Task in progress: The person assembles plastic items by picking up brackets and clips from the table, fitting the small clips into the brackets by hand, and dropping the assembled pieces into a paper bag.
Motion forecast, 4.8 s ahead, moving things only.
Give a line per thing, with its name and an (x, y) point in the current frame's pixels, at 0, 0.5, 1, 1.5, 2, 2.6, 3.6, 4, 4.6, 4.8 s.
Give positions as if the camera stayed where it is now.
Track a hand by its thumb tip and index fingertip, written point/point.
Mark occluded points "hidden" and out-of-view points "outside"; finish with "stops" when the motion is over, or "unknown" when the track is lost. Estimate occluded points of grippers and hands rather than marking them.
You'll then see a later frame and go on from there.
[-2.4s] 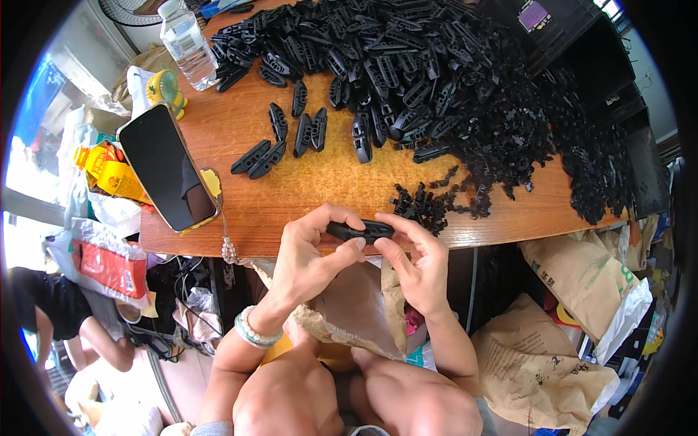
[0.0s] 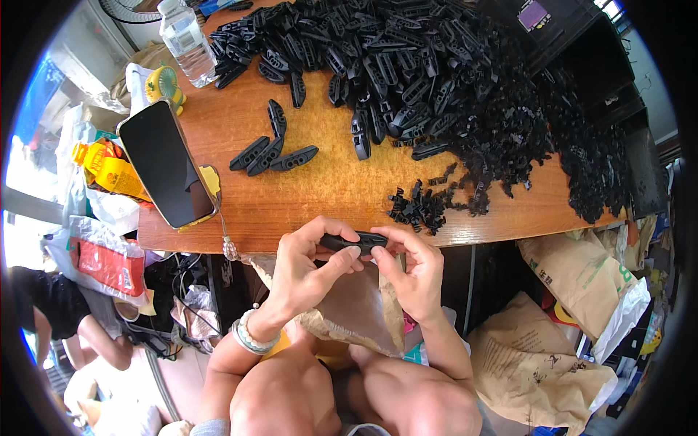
black plastic bracket: (353, 242) (331, 284) hidden hidden hidden hidden hidden hidden hidden hidden
black plastic bracket: (294, 159) (303, 156) (352, 205) (357, 239) (354, 230) hidden hidden hidden hidden hidden
black plastic bracket: (265, 156) (265, 156) (265, 156) (265, 156) (265, 156) (289, 152) (361, 221) (355, 235) stops
small black plastic clip: hidden hidden (392, 197) (369, 233) (365, 231) hidden hidden hidden hidden hidden
small black plastic clip: hidden hidden hidden hidden hidden hidden (386, 222) (367, 234) (363, 235) hidden
left hand: (352, 250)/(350, 237) (291, 169)/(293, 146) (347, 220)/(348, 198) (360, 246)/(355, 209) (351, 240)/(342, 227) (276, 172)/(277, 150) (356, 238)/(351, 219) (361, 246)/(350, 218) (350, 241)/(343, 223) (354, 245)/(348, 227)
right hand: (372, 251)/(374, 228) (398, 206)/(405, 187) (398, 207)/(400, 193) (381, 237)/(379, 225) (370, 244)/(371, 223) (397, 190)/(394, 182) (388, 229)/(390, 216) (381, 235)/(382, 225) (371, 244)/(374, 228) (373, 246)/(377, 232)

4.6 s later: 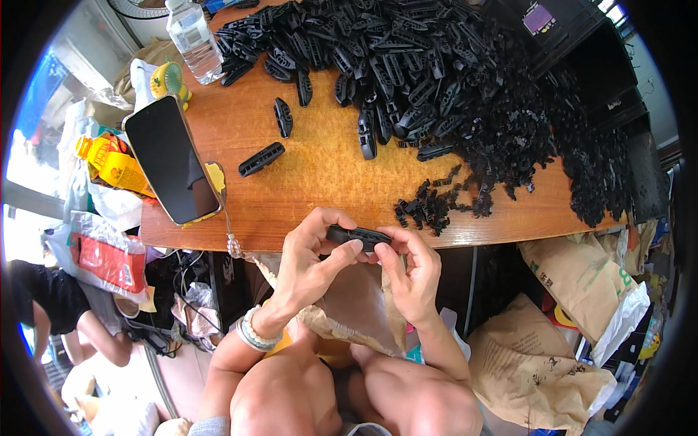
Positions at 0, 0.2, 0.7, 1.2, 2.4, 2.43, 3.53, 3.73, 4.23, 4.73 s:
black plastic bracket: (262, 159) (262, 159) (294, 171) (349, 211) (364, 303) (364, 303) hidden hidden hidden hidden
black plastic bracket: (368, 134) (368, 134) (368, 134) (368, 134) (368, 134) (372, 138) (357, 189) (357, 194) (383, 215) (372, 236)
small black plastic clip: hidden hidden hidden hidden hidden hidden (415, 165) (414, 179) (390, 217) (383, 235)
left hand: (355, 244)/(349, 225) (359, 248)/(353, 229) (287, 195)/(301, 162) (353, 222)/(345, 203) (361, 157)/(347, 159) (364, 146)/(345, 151) (359, 197)/(352, 178) (359, 205)/(353, 186) (377, 233)/(364, 222) (380, 246)/(378, 223)
right hand: (375, 247)/(379, 230) (377, 249)/(382, 235) (430, 186)/(429, 180) (427, 172)/(430, 169) (403, 234)/(395, 226) (410, 207)/(405, 199) (414, 170)/(420, 159) (420, 190)/(426, 181) (392, 228)/(402, 218) (395, 240)/(400, 229)

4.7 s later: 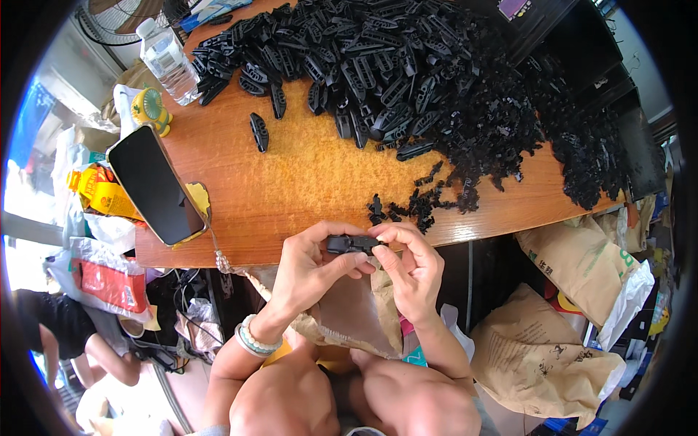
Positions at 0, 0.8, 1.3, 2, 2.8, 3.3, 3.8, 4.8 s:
black plastic bracket: (354, 244) (324, 301) hidden hidden hidden hidden hidden hidden
black plastic bracket: (258, 132) (260, 134) (321, 180) (348, 231) (350, 256) (344, 302) hidden hidden
black plastic bracket: hidden hidden hidden hidden hidden hidden (343, 128) (355, 241)
left hand: (361, 254)/(359, 231) (278, 145)/(266, 123) (305, 186)/(309, 171) (339, 247)/(336, 221) (354, 265)/(355, 248) (333, 235)/(336, 210) (345, 168)/(341, 149) (354, 259)/(343, 233)
right hand: (377, 247)/(381, 235) (365, 269)/(359, 263) (424, 181)/(428, 175) (472, 277)/(475, 278) (375, 263)/(375, 255) (365, 299)/(358, 279) (431, 169)/(432, 166) (379, 233)/(378, 218)

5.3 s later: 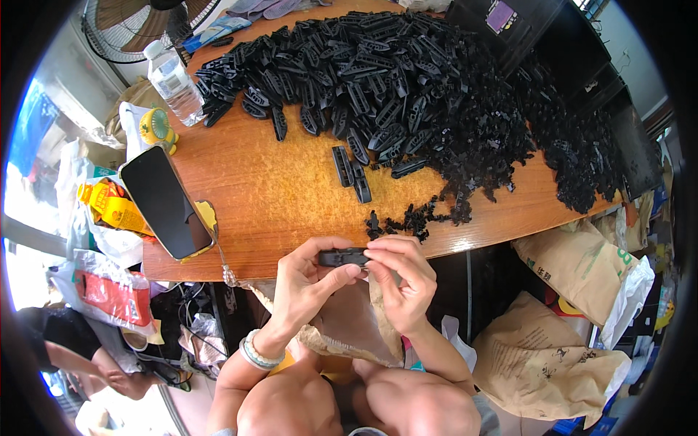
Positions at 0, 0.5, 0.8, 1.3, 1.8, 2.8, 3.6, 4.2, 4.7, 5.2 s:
black plastic bracket: (345, 257) (345, 283) hidden hidden hidden hidden hidden hidden hidden hidden
black plastic bracket: (342, 166) (342, 166) (342, 166) (323, 185) (319, 224) (345, 259) hidden hidden hidden hidden
black plastic bracket: (360, 182) (360, 182) (360, 182) (360, 182) (360, 182) (360, 182) (362, 184) (344, 230) (348, 246) (359, 249)
small black plastic clip: hidden hidden hidden hidden (369, 173) (356, 256) hidden hidden hidden hidden
small black plastic clip: hidden hidden hidden hidden hidden (370, 225) (372, 223) (360, 229) (358, 244) (370, 249)
left hand: (353, 267)/(347, 246) (333, 268)/(339, 254) (330, 202)/(341, 174) (315, 198)/(321, 170) (320, 229)/(315, 217) (351, 264)/(346, 247) (349, 191)/(351, 171) (344, 240)/(340, 217) (346, 252)/(345, 237) (361, 250)/(363, 238)
right hand: (369, 260)/(371, 246) (356, 290)/(353, 273) (415, 239)/(413, 222) (388, 171)/(387, 166) (379, 171)/(379, 163) (365, 256)/(366, 249) (367, 243)/(374, 233) (374, 229)/(372, 218) (362, 253)/(362, 231) (379, 253)/(380, 241)

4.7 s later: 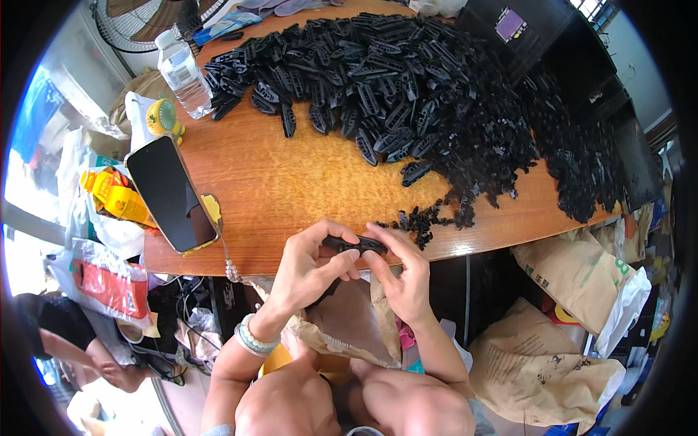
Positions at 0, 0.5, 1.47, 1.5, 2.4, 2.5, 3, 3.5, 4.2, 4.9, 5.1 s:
black plastic bracket: (356, 245) (366, 249) (358, 258) (359, 258) (361, 260) (361, 274) hidden hidden hidden hidden hidden
black plastic bracket: (366, 148) (366, 148) (366, 148) (366, 148) (366, 148) (366, 148) (365, 164) (352, 220) (358, 238) hidden hidden
black plastic bracket: (288, 120) (288, 120) (288, 120) (288, 120) (288, 120) (288, 120) (288, 120) (288, 120) (288, 120) (295, 132) (297, 135)
small black plastic clip: hidden hidden hidden hidden hidden hidden hidden (383, 221) (369, 237) hidden hidden
left hand: (353, 252)/(352, 236) (368, 250)/(370, 239) (359, 266)/(360, 247) (360, 266)/(360, 247) (358, 259)/(359, 250) (351, 249)/(350, 237) (348, 160)/(360, 146) (348, 230)/(346, 212) (359, 247)/(352, 232) (303, 132)/(291, 121) (297, 147)/(288, 140)
right hand: (368, 253)/(370, 232) (386, 253)/(387, 242) (375, 263)/(378, 248) (376, 262)/(378, 247) (374, 266)/(371, 252) (369, 280)/(362, 268) (402, 217)/(408, 215) (392, 230)/(387, 218) (378, 245)/(383, 232) (385, 238)/(387, 231) (372, 223)/(374, 219)

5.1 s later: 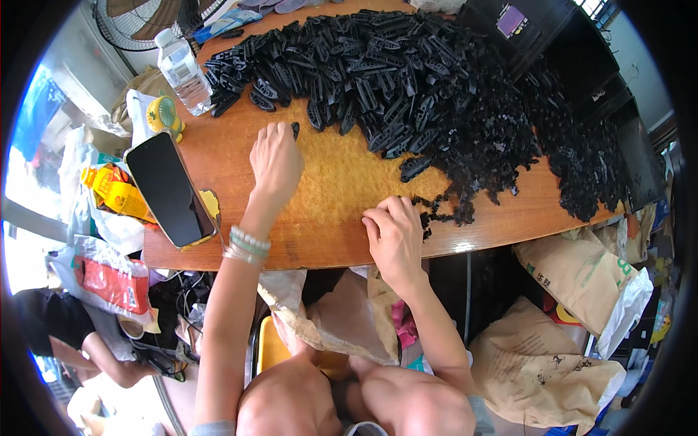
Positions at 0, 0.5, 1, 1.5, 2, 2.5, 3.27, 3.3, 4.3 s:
black plastic bracket: (294, 131) (341, 225) (341, 237) (349, 268) hidden hidden hidden hidden hidden
black plastic bracket: hidden hidden hidden hidden hidden (335, 215) (347, 240) (348, 241) hidden
black plastic bracket: (315, 114) (315, 114) (315, 114) (315, 114) (319, 139) (293, 127) (293, 127) (293, 127) (354, 222)
small black plastic clip: hidden (382, 221) (360, 235) hidden hidden hidden hidden hidden hidden
small black plastic clip: hidden hidden hidden (378, 238) (376, 232) (374, 226) (360, 239) (360, 241) hidden
left hand: (295, 144)/(286, 136) (342, 235)/(343, 213) (354, 250)/(351, 229) (338, 203)/(340, 181) (304, 143)/(310, 126) (340, 218)/(345, 202) (344, 245)/(346, 230) (347, 246)/(349, 232) (358, 233)/(354, 213)
right hand: (370, 219)/(371, 214) (393, 218)/(384, 202) (372, 243)/(372, 225) (369, 273)/(365, 254) (369, 236)/(369, 224) (388, 233)/(385, 220) (366, 248)/(371, 227) (367, 248)/(370, 231) (402, 208)/(396, 196)

